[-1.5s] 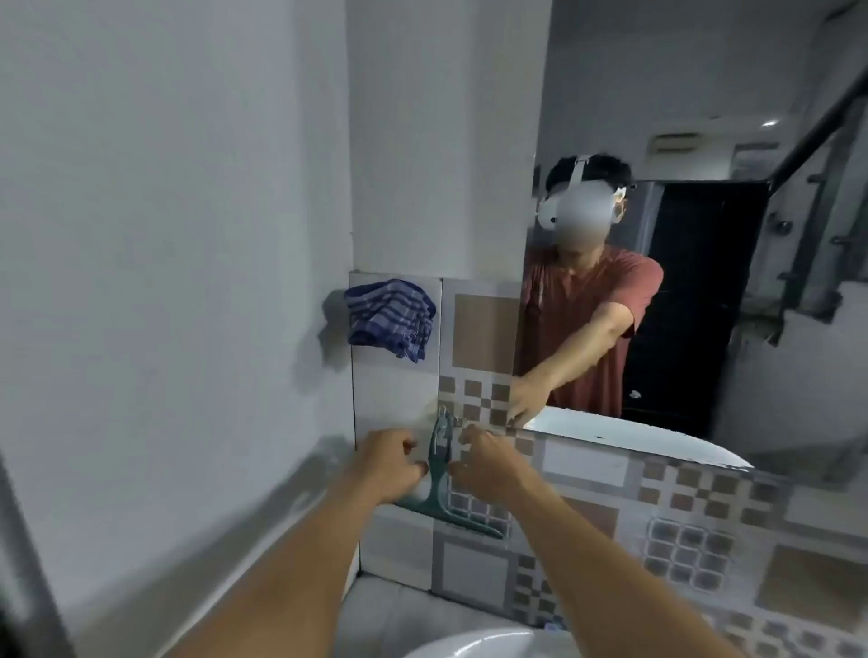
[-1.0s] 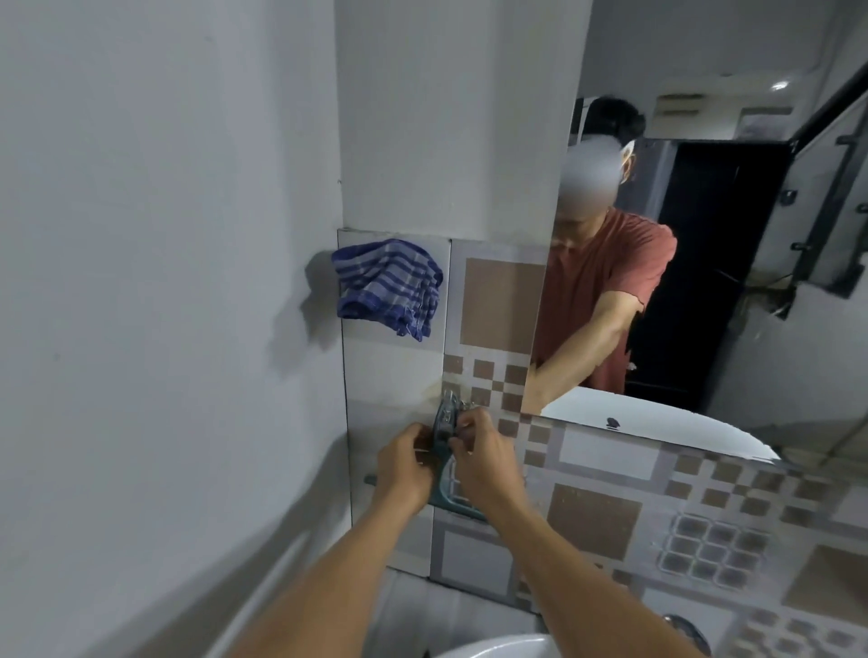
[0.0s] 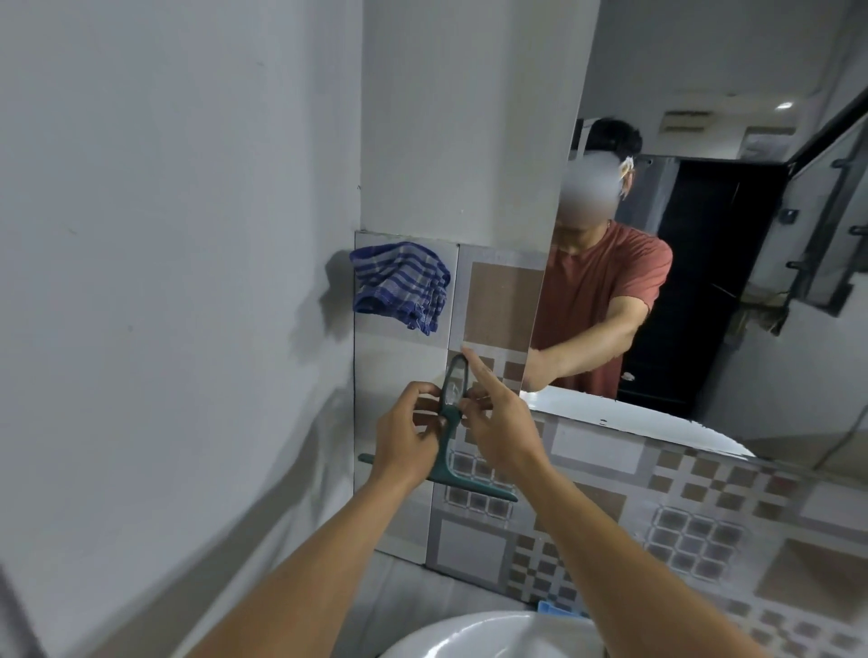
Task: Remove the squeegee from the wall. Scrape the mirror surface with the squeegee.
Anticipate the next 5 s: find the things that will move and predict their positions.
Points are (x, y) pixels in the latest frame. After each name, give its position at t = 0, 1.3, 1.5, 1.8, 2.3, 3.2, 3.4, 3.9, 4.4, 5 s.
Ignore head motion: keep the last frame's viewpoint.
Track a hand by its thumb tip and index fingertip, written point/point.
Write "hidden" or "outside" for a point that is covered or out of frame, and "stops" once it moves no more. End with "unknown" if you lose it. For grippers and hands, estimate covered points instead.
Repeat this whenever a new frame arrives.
teal squeegee: (443, 449) (665, 269) (718, 185) (730, 49) outside outside outside outside outside outside
left hand: (448, 418)/(443, 396) (680, 278)/(722, 268) (700, 226)/(753, 185) (668, 298)/(673, 282) (639, 262)/(688, 190) (627, 282)/(674, 207) (620, 290)/(669, 211) (623, 294)/(668, 213) (622, 295)/(667, 214) (609, 298)/(644, 221)
right hand: (469, 400)/(466, 340) (752, 320)/(768, 248) (785, 244)/(801, 183) (813, 93)/(812, 25) outside outside outside outside outside outside

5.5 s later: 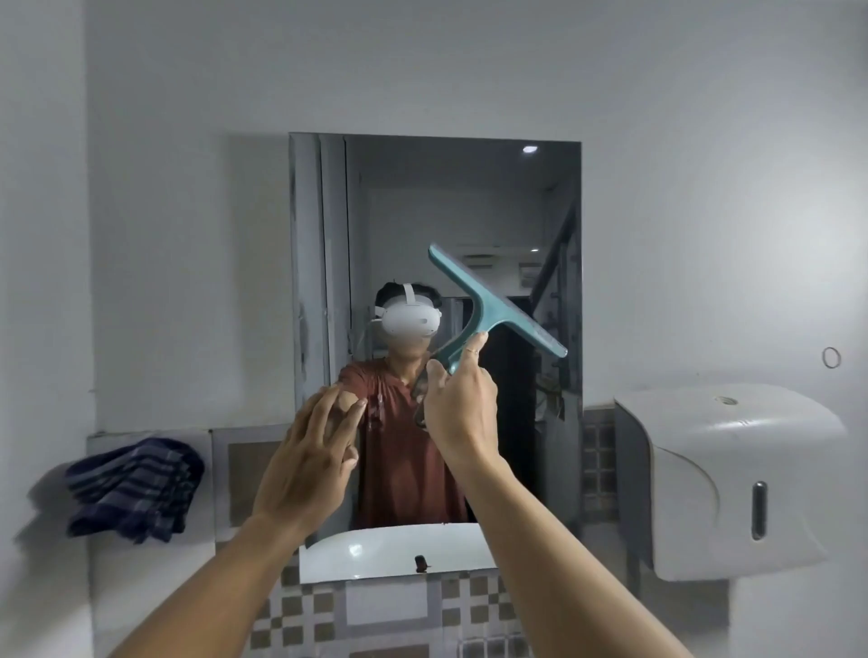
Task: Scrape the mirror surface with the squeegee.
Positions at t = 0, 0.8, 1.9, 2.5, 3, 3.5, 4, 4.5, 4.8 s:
teal squeegee: (488, 316) (383, 317) (482, 312) (541, 333) (507, 391) (406, 409) (376, 428) (409, 446) (439, 440)
left hand: (348, 474)/(354, 404) (339, 496)/(345, 426) (352, 353)/(351, 314) (356, 331)/(362, 282) (344, 316)/(353, 269) (345, 312)/(355, 263) (342, 312)/(354, 265) (344, 354)/(348, 309) (357, 378)/(355, 319)
right hand: (434, 354)/(488, 322) (381, 384)/(391, 336) (544, 356)/(515, 307) (563, 400)/(558, 344) (465, 439)/(512, 399) (346, 458)/(406, 417) (372, 506)/(385, 439) (484, 485)/(429, 452) (517, 465)/(465, 434)

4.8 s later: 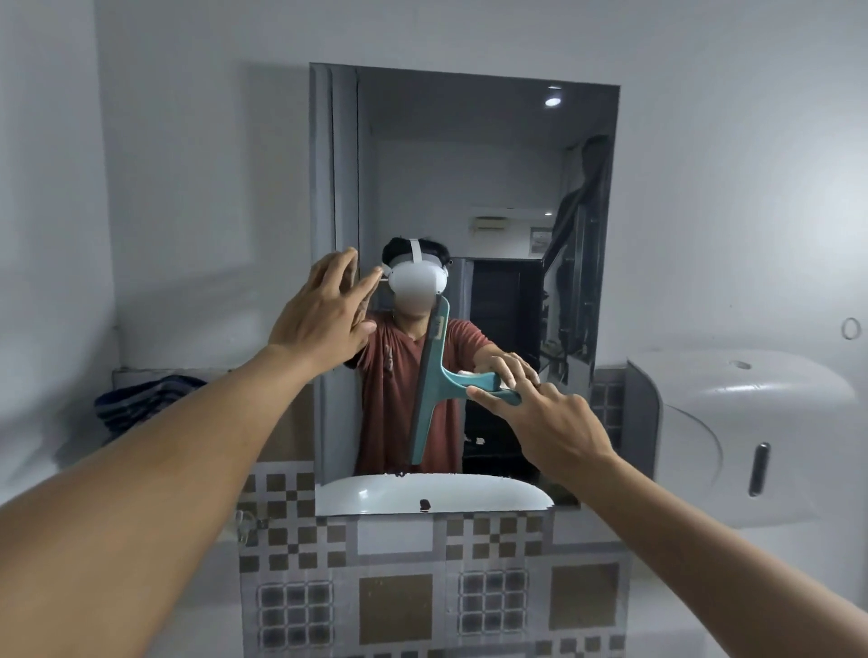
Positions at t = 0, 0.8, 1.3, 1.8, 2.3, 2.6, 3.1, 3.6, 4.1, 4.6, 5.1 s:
teal squeegee: (452, 389) (546, 415) (450, 448) (390, 454) (476, 454) (535, 459) (517, 495) (436, 521) (377, 533) (378, 556) (402, 584)
left hand: (372, 327)/(371, 267) (369, 329)/(370, 271) (360, 327)/(368, 271) (358, 327)/(370, 271) (362, 351)/(372, 304) (360, 355)/(371, 304) (354, 344)/(362, 294) (355, 361)/(359, 305) (356, 364)/(354, 316) (355, 378)/(356, 327) (358, 415)/(364, 360)
right hand: (526, 416)/(477, 385) (546, 487)/(566, 427) (393, 494)/(451, 452) (365, 528)/(399, 463) (535, 513)/(500, 448) (562, 534)/(561, 460) (474, 552)/(521, 500) (374, 566)/(439, 523) (332, 605)/(387, 541) (369, 648)/(396, 563) (388, 650)/(392, 639)

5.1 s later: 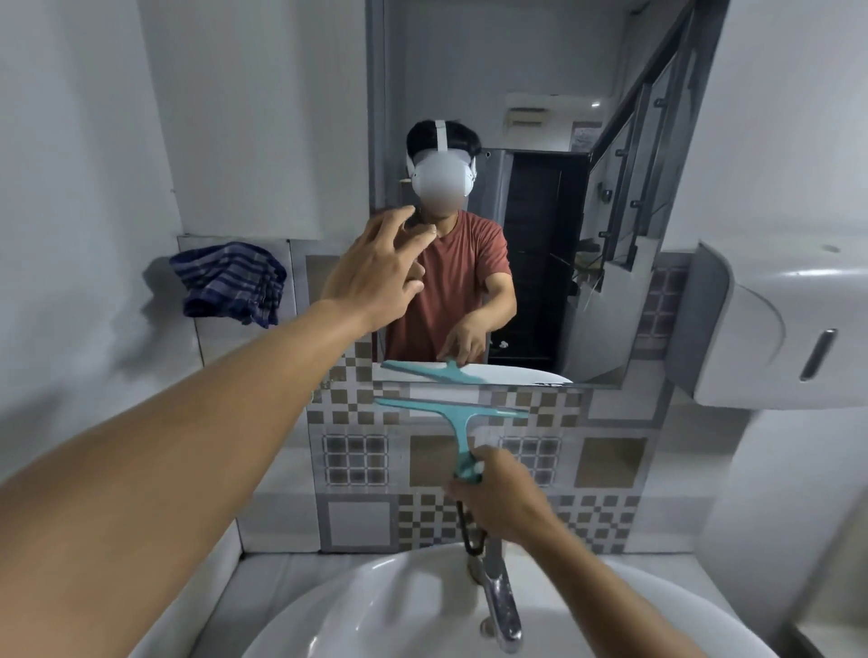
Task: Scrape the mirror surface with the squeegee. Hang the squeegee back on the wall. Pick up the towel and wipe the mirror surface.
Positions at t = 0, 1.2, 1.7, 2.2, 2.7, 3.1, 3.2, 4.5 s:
teal squeegee: (461, 430) (428, 454) (335, 459) (307, 434) (308, 454) (303, 446) (306, 436) (306, 436)
left hand: (418, 285)/(424, 230) (425, 401)/(431, 380) (328, 405)/(325, 351) (307, 398)/(308, 343) (303, 430)/(302, 376) (289, 415)/(294, 378) (276, 379)/(284, 365) (206, 253)/(218, 233)
right hand: (448, 478)/(451, 471) (456, 360)/(453, 329) (349, 386)/(342, 350) (330, 384)/(314, 339) (328, 423)/(318, 377) (316, 399)/(308, 368) (309, 367)/(301, 345) (265, 263)/(261, 264)

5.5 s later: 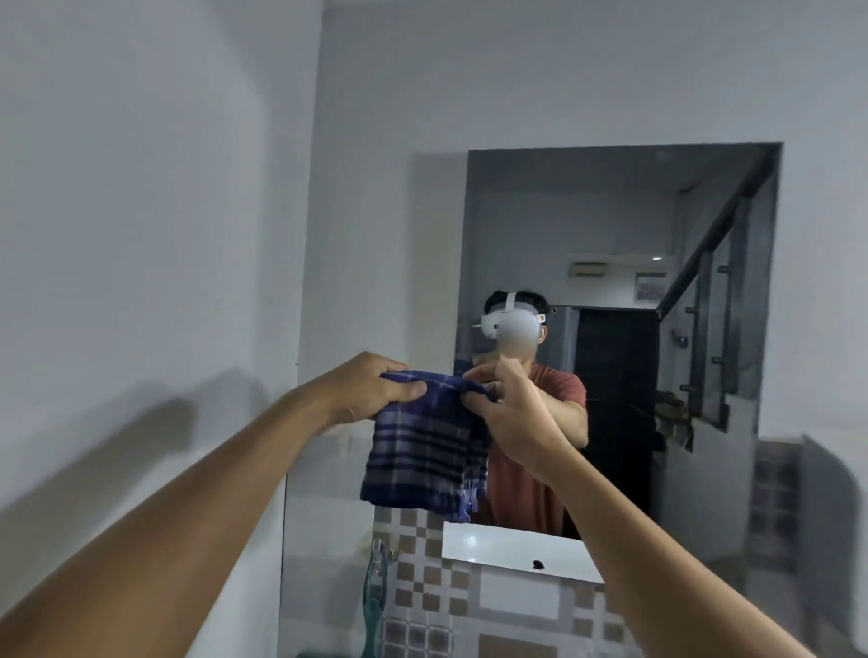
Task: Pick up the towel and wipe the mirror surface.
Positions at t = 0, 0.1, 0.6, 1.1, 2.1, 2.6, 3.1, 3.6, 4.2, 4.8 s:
blue plaid towel: (429, 444) (460, 430) (549, 316) (555, 225) (500, 202) (564, 200) (682, 199) (738, 244) (612, 252) (505, 293)
left hand: (423, 386)/(428, 394) (451, 372)/(451, 379) (575, 268)/(568, 265) (508, 325)/(502, 300) (538, 371)/(517, 317) (539, 373)/(518, 315) (537, 377)/(522, 313) (540, 372)/(521, 313) (513, 414)/(499, 354) (505, 425)/(494, 365)
right hand: (466, 391)/(467, 378) (500, 376)/(511, 366) (539, 313)/(590, 278) (558, 245)/(584, 177) (473, 201)/(473, 160) (533, 194)/(534, 155) (644, 193)/(667, 147) (710, 231)/(743, 192) (569, 248)/(595, 205) (479, 304)/(463, 270)

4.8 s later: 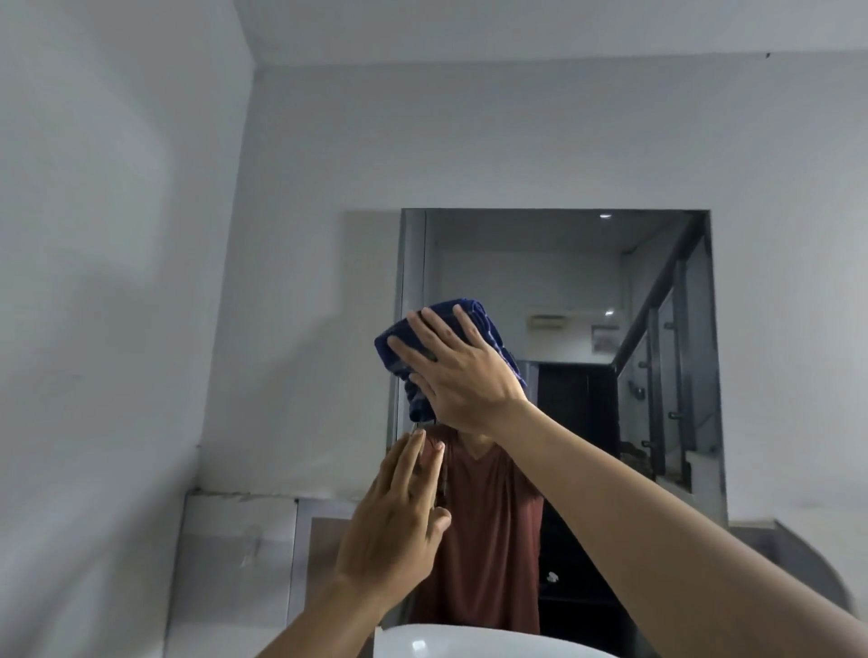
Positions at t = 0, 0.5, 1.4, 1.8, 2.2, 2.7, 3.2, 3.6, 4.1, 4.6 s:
blue plaid towel: (445, 360) (531, 382) (646, 445) (536, 404) (448, 383) (491, 455) (594, 447) (672, 471) (616, 509) (457, 497)
left hand: (449, 517)/(435, 444) (445, 519)/(434, 452) (462, 548)/(434, 471) (442, 586)/(429, 502) (442, 602)/(428, 519) (431, 595)/(428, 517) (473, 447)/(471, 389) (480, 439)/(478, 384) (460, 400)/(458, 345) (452, 394)/(457, 342)
right hand: (416, 373)/(397, 333) (507, 389)/(494, 346) (606, 445)/(631, 395) (495, 406)/(510, 358) (415, 393)/(402, 346) (467, 476)/(442, 427) (562, 451)/(558, 397) (644, 469)/(660, 414) (583, 504)/(600, 456) (426, 505)/(427, 450)

